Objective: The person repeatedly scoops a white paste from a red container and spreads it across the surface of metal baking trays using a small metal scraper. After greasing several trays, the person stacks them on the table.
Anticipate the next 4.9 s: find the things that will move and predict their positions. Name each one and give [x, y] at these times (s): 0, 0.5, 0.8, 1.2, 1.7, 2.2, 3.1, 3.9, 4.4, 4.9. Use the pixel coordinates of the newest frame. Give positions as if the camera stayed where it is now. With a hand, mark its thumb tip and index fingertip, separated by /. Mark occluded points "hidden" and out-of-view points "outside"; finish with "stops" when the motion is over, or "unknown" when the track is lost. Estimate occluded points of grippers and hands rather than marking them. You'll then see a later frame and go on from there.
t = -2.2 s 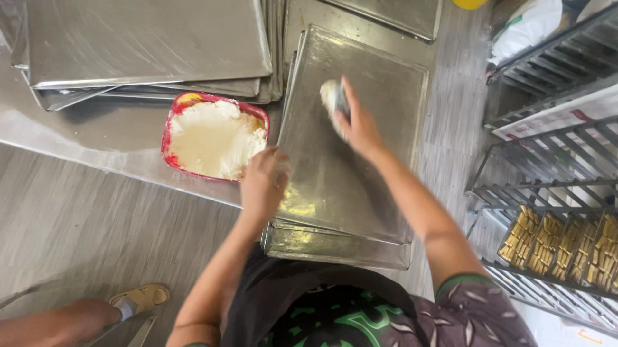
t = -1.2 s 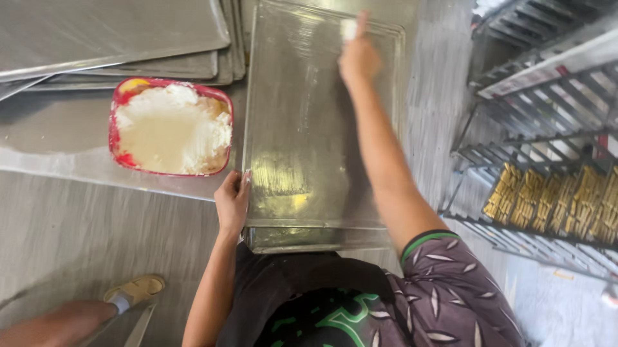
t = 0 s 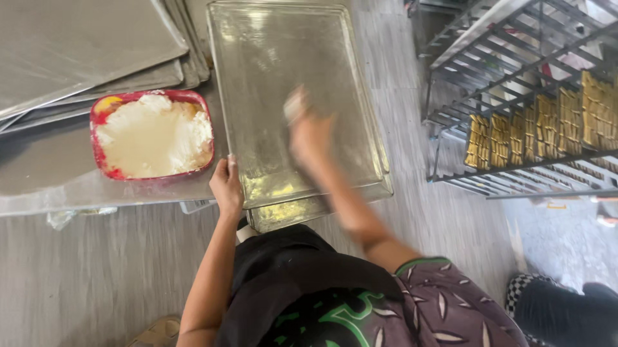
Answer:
paste-covered scraper: [295, 109] [282, 147] [372, 143] [341, 130] [251, 132] [138, 139] [210, 30] [340, 52] [372, 125] [357, 100]
red container of white paste: [153, 135] [153, 135] [153, 135] [153, 135] [153, 135] [126, 129] [133, 126] stops
metal baking tray: [295, 101] [300, 106] [288, 103] [218, 87] [1, 43] [70, 45] stops
left hand: [232, 155]/[233, 172] [224, 159]/[237, 175] [238, 161]/[231, 171] [181, 162]/[175, 158] [142, 82]/[114, 80] [113, 169]/[122, 155] [225, 154]/[202, 129] [222, 148]/[205, 121] [240, 141]/[227, 115] [241, 140]/[229, 113]
right hand: [299, 127]/[306, 99] [287, 139]/[294, 125] [368, 149]/[381, 124] [337, 129]/[362, 98] [246, 128]/[254, 91] [152, 143]/[112, 122] [222, 46]/[210, 9] [332, 60]/[336, 34] [363, 130]/[373, 113] [354, 109]/[357, 80]

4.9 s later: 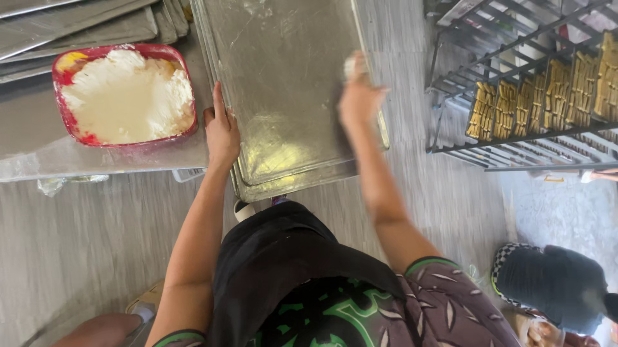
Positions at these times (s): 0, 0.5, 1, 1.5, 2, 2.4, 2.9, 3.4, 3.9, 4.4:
paste-covered scraper: [352, 69] [361, 61] outside [139, 62] [95, 107] outside outside [201, 77] [251, 125] [296, 106]
red container of white paste: [125, 95] [125, 95] [125, 95] [125, 95] [87, 91] [77, 90] stops
metal baking tray: [285, 72] [279, 70] [181, 60] outside outside outside outside hidden hidden hidden
left hand: [229, 114]/[214, 85] [220, 115]/[198, 95] [110, 95]/[107, 94] [6, 20]/outside [50, 137]/[57, 129] [172, 126]/[143, 108] [162, 120]/[144, 105] [179, 124]/[161, 109] [197, 130]/[182, 121] [198, 131]/[181, 116]
right hand: [349, 80]/[353, 47] [360, 56]/[384, 29] outside [140, 71]/[134, 36] [112, 105]/[70, 91] [185, 27]/[159, 6] outside [219, 86]/[212, 63] [272, 144]/[268, 117] [297, 118]/[308, 93]

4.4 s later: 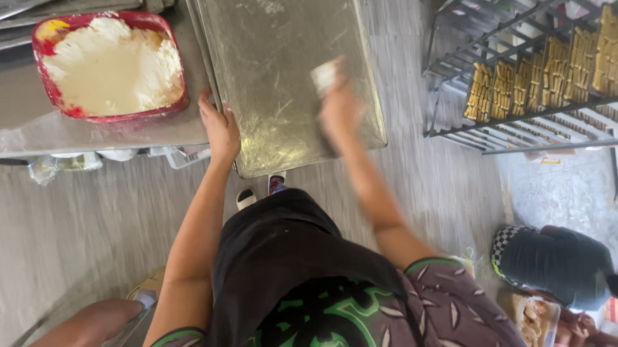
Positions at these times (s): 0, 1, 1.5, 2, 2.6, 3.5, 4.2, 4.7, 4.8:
paste-covered scraper: [326, 77] outside [51, 16] outside outside [200, 72] [347, 75] [343, 50] [338, 41]
metal baking tray: [288, 63] outside outside stops
metal baking tray: hidden [161, 47] [161, 47] [161, 47] [207, 6] [250, 15] [257, 37] [257, 38] [253, 26]
left hand: [225, 104]/[208, 87] [21, 31]/outside [89, 131]/[94, 123] [197, 113]/[169, 101] [164, 112]/[175, 126] [196, 105]/[200, 116] [203, 112]/[207, 125] [205, 110]/[200, 117] [203, 104]/[197, 109]
right hand: [327, 90]/[340, 62] outside [89, 44]/[23, 8] outside outside [211, 70]/[194, 31] [341, 86]/[345, 72] [338, 59]/[349, 26] [339, 51]/[355, 17]

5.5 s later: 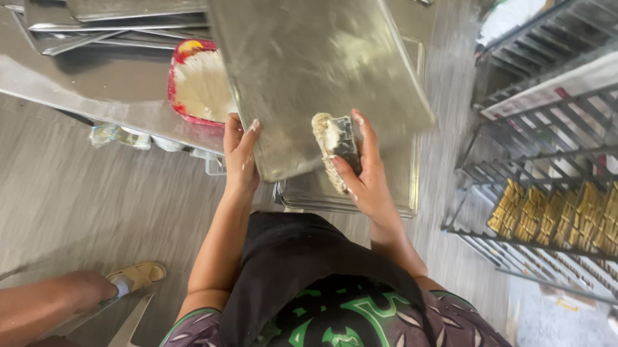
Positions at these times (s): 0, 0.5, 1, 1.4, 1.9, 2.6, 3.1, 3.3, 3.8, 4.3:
paste-covered scraper: [335, 147] [274, 83] [250, 84] [296, 138] [289, 46] [361, 52] [350, 96] [320, 136] [316, 129] [400, 139]
metal baking tray: [314, 67] [148, 2] stops
metal baking tray: [391, 173] [391, 173] [391, 173] [391, 173] [346, 80] [352, 83] [357, 89] [360, 91] [358, 110] [325, 80]
left hand: [256, 124]/[252, 118] [226, 99]/[228, 88] [225, 134]/[225, 127] [275, 138]/[266, 137] [275, 140]/[269, 146] [271, 138]/[270, 151] [270, 130]/[271, 148] [268, 129]/[271, 148] [272, 137]/[276, 154] [256, 126]/[252, 118]
right hand: [337, 156]/[360, 111] [270, 93]/[277, 46] [259, 92]/[241, 64] [312, 155]/[291, 141] [304, 64]/[285, 27] [355, 66]/[359, 50] [350, 100]/[357, 79] [327, 148]/[328, 131] [319, 147]/[326, 123] [396, 137]/[408, 117]

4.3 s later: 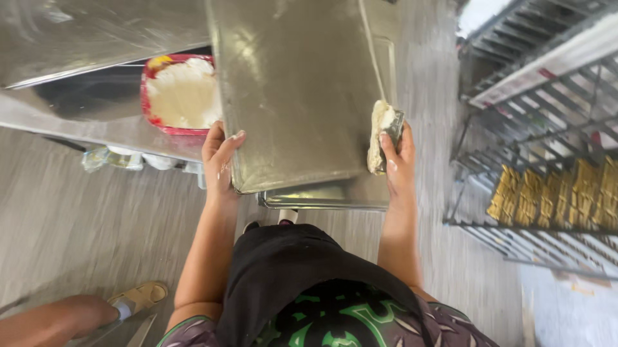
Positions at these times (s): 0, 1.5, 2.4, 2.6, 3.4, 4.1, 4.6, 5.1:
paste-covered scraper: [385, 133] [295, 90] [281, 97] [316, 35] [308, 136] [398, 128] [390, 87] [258, 60]
metal baking tray: [299, 82] [71, 23] [71, 23] [71, 23] [71, 23] [71, 23] [71, 23] hidden
metal baking tray: [338, 195] [338, 195] [338, 195] [338, 195] [338, 195] [338, 195] [303, 88] [106, 13]
left hand: [242, 132]/[237, 125] [260, 156]/[251, 148] [263, 150]/[261, 124] [263, 150]/[260, 123] [269, 151]/[268, 125] [271, 153]/[276, 132] [253, 116]/[245, 112] [147, 48]/[127, 40]
right hand: [381, 132]/[391, 112] [304, 104]/[297, 90] [291, 116]/[277, 87] [325, 52]/[328, 19] [316, 147]/[321, 124] [396, 145]/[403, 124] [386, 86]/[408, 67] [254, 69]/[270, 33]

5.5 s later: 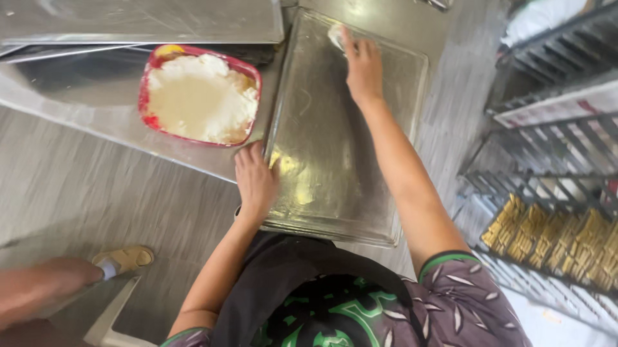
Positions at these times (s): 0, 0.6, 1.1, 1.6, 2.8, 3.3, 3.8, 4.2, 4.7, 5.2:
paste-covered scraper: [340, 39] [313, 62] [437, 54] [417, 102] [414, 149] [332, 111] [201, 83] [327, 25] [304, 40] [304, 68]
red container of white paste: [200, 95] [200, 95] [200, 95] [200, 95] [200, 95] [200, 95] [209, 81] [201, 80] stops
metal baking tray: [343, 125] [343, 125] [366, 114] [365, 113] [395, 140] [143, 29] outside stops
left hand: [279, 165]/[261, 147] [286, 148]/[279, 146] [291, 141]/[283, 149] [284, 136]/[282, 143] [331, 151]/[327, 139] [209, 30]/[180, 25] [177, 120]/[174, 109] [265, 150]/[250, 136] [273, 143]/[263, 130] [276, 142]/[269, 148]
right hand: [348, 63]/[339, 31] [329, 78]/[319, 47] [425, 47]/[440, 30] [407, 111]/[419, 85] [407, 151]/[441, 130] [327, 123]/[356, 94] [214, 88]/[186, 61] [319, 36]/outside [320, 57]/[303, 27] [308, 83]/[306, 49]

